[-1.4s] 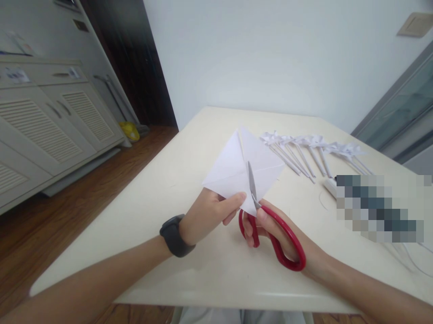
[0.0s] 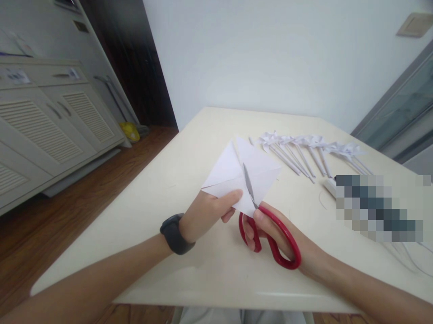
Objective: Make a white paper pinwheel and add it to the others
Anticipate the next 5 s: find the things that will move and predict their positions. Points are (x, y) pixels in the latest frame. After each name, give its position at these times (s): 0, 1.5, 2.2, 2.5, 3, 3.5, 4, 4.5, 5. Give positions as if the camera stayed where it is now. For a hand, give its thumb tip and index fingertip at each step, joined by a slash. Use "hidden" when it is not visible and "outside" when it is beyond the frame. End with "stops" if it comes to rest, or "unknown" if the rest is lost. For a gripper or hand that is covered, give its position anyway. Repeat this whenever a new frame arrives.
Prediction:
white paper square with diagonal slits: (242, 176) (207, 147) (249, 189) (254, 199) (258, 208) (255, 223) (252, 229) (258, 233) (260, 235)
red-handled scissors: (261, 219) (261, 224) (277, 216) (278, 213) (281, 205) stops
left hand: (240, 192)/(222, 215) (216, 167)/(203, 175) (241, 200)/(223, 213) (248, 211)/(234, 224) (252, 220)/(244, 232) (252, 191)/(252, 191) (252, 199)/(250, 205) (256, 202)/(256, 209) (257, 202)/(259, 210)
right hand: (254, 213)/(253, 233) (247, 231)/(255, 226) (274, 214)/(271, 207) unknown

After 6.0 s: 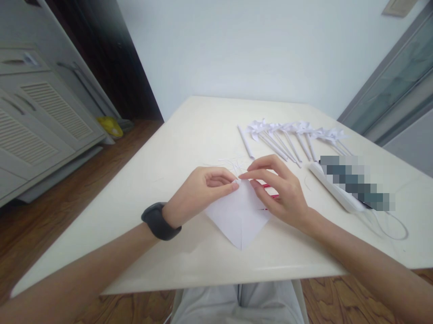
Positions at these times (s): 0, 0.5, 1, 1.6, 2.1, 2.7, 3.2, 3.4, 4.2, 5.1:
right hand: (257, 183)/(242, 181) (246, 187)/(246, 188) (246, 187)/(249, 188) (245, 188)/(250, 190) (246, 188)/(249, 190) (245, 188)/(246, 189) (246, 186)/(248, 189) (246, 185)/(248, 190) (243, 186)/(248, 190) (246, 187)/(251, 192)

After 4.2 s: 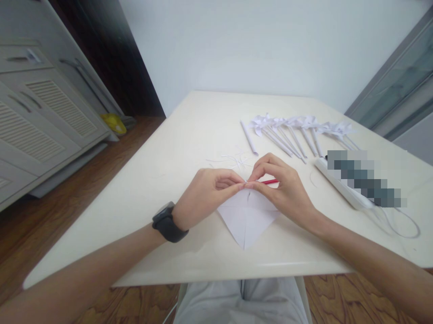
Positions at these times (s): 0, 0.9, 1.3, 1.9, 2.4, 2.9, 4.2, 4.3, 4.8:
right hand: (248, 183)/(253, 186) (250, 183)/(256, 188) (255, 175)/(252, 183) (247, 187)/(253, 188) (247, 184)/(254, 190) stops

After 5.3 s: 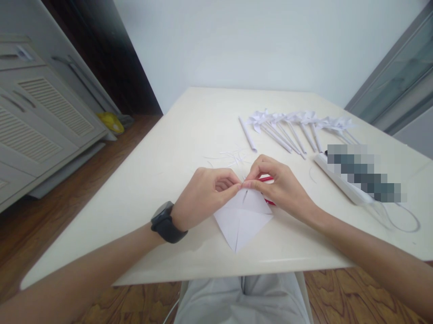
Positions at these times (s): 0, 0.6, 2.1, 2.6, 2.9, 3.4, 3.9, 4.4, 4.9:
white paper square with diagonal slits: (241, 210) (243, 211) (250, 208) (252, 211) (254, 211) (252, 212) (253, 216) (258, 219) (256, 215)
left hand: (244, 185)/(244, 192) (245, 186)/(246, 193) (245, 180)/(248, 184) (245, 185)/(242, 190) (245, 184)/(242, 190) (245, 183)/(244, 188) (246, 185)/(248, 186) (248, 187)/(246, 191) (249, 192)/(244, 196)

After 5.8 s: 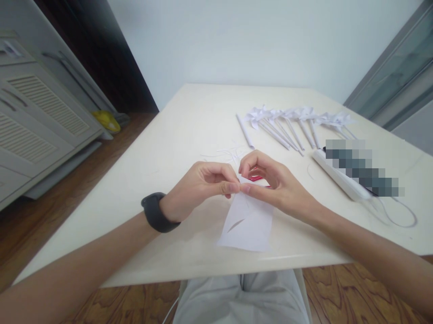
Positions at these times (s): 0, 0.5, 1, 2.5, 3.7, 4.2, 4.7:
white paper square with diagonal slits: (250, 214) (249, 216) (249, 209) (244, 190) (247, 208) (240, 212) (242, 210)
left hand: (242, 188)/(236, 193) (244, 187)/(235, 194) (241, 180)/(230, 187) (225, 155)/(233, 170) (241, 180)/(240, 180) (242, 179)/(240, 185) (239, 176)/(239, 183)
right hand: (242, 189)/(245, 180) (242, 189)/(243, 180) (243, 184)/(243, 177) (250, 178)/(252, 178) (246, 177)/(245, 179) (248, 182)/(242, 182) (247, 177)/(240, 179)

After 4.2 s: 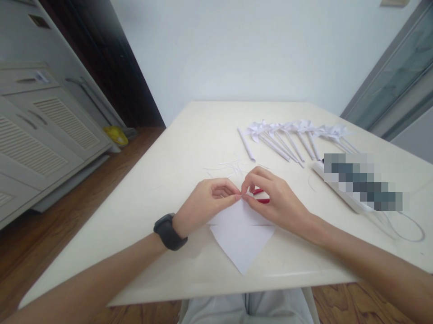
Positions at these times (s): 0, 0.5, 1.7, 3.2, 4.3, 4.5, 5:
white paper square with diagonal slits: (243, 227) (244, 224) (243, 222) (243, 224) (251, 216) (253, 217) (254, 211)

